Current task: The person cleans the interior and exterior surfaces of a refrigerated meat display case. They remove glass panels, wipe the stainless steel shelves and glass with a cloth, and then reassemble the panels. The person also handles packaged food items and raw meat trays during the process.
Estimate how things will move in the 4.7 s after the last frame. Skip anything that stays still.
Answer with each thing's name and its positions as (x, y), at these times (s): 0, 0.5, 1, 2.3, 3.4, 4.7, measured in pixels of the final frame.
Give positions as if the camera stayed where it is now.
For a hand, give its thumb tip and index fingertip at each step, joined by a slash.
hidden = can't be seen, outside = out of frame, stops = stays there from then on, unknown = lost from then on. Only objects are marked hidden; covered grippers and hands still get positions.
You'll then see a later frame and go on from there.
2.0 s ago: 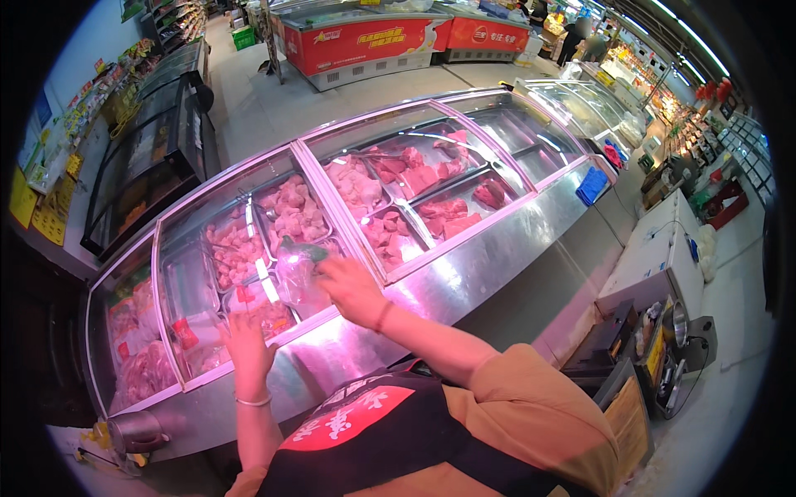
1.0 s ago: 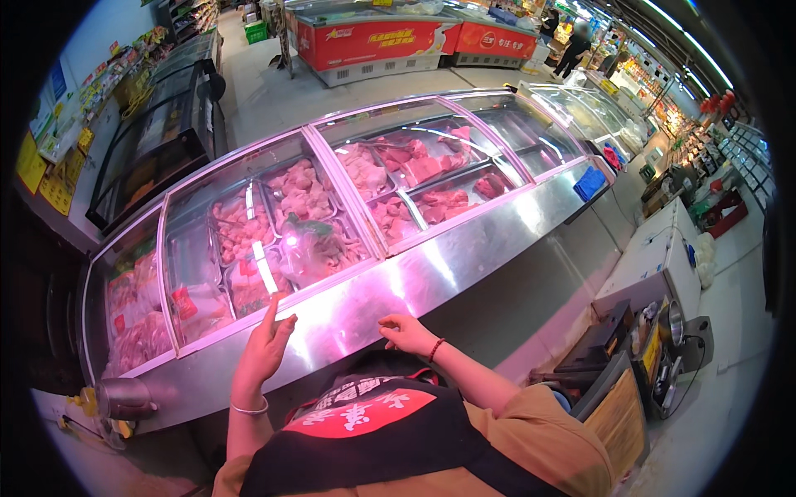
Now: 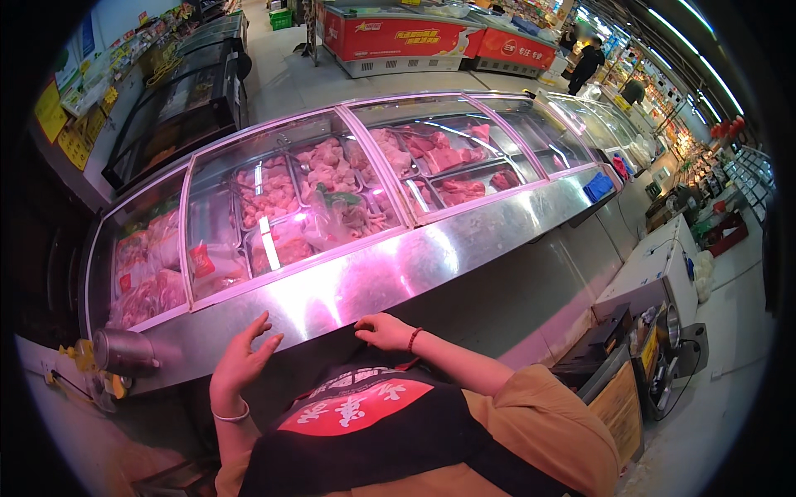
left hand: (276, 341)/(266, 315) (268, 339)/(256, 307) (312, 342)/(298, 316) (289, 360)/(274, 333) (309, 383)/(286, 375) (469, 258)/(454, 248)
right hand: (358, 334)/(357, 326) (357, 339)/(355, 330) (349, 314)/(350, 300) (362, 344)/(351, 330) (409, 315)/(400, 313) (531, 301)/(527, 300)

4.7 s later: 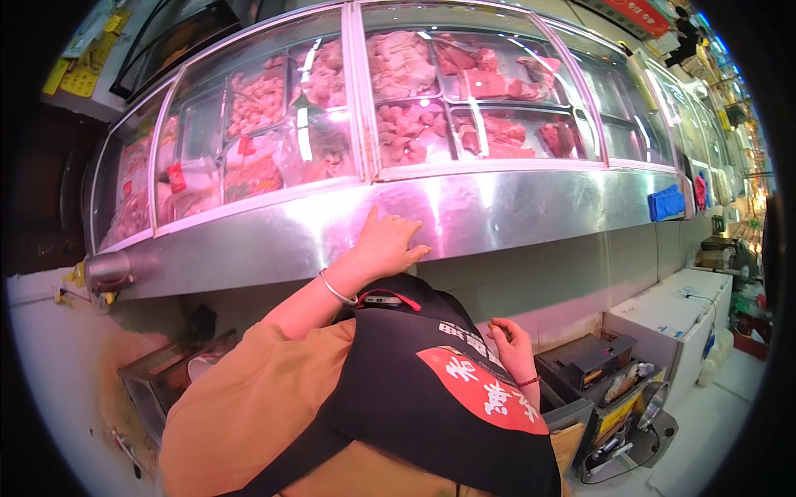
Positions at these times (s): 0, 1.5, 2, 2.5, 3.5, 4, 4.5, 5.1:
left hand: (422, 252)/(413, 226) (397, 193)/(373, 172) (425, 191)/(411, 164) (422, 195)/(414, 175) (563, 219)/(567, 197) (641, 228)/(652, 216) (657, 211)/(660, 199) (648, 221)/(650, 205)
right hand: (494, 327)/(493, 321) (549, 271)/(546, 265) (567, 270)/(563, 265) (566, 270)/(563, 265) (589, 310)/(587, 305) (601, 318)/(597, 317) (651, 284)/(647, 284) (655, 198)/(663, 191)

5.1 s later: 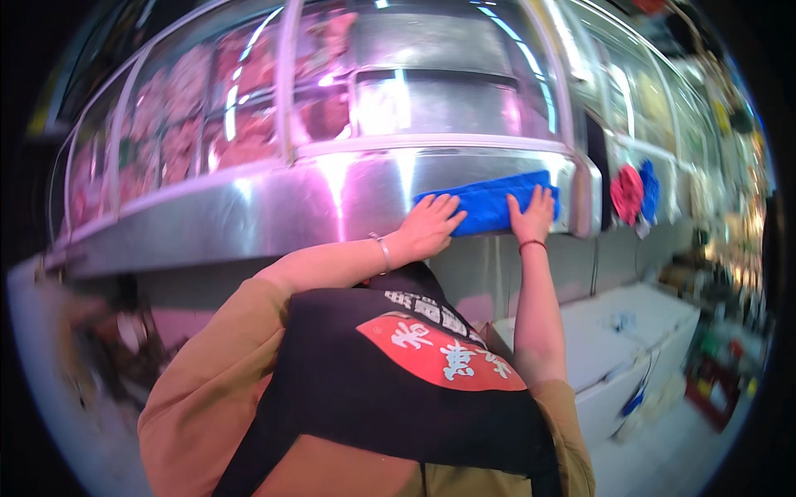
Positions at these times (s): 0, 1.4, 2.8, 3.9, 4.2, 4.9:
blue cleaning cloth: (486, 204) (264, 214) (172, 228) (257, 229) (200, 231) (131, 254)
left hand: (450, 238)/(463, 211) (257, 257)/(253, 233) (181, 258)/(177, 245) (258, 264)/(261, 246) (206, 257)/(203, 242) (142, 269)/(137, 259)
right hand: (511, 197)/(540, 185) (279, 221)/(279, 184) (189, 239)/(177, 217) (283, 257)/(269, 220) (226, 243)/(208, 214) (146, 252)/(135, 239)

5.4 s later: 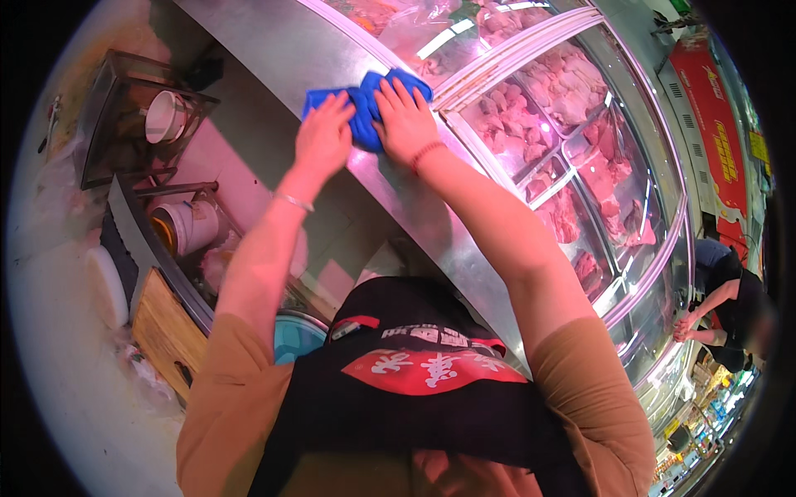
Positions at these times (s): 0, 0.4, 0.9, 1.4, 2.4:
blue cleaning cloth: (367, 109) (384, 142) (413, 155) (439, 186) (564, 370)
left hand: (345, 125)/(352, 108) (367, 164)/(373, 145) (405, 178)/(398, 156) (420, 214)/(420, 185) (549, 376)/(565, 363)
right hand: (376, 123)/(378, 92) (399, 160)/(400, 127) (420, 178)/(429, 146) (443, 216)/(457, 187) (549, 381)/(566, 374)

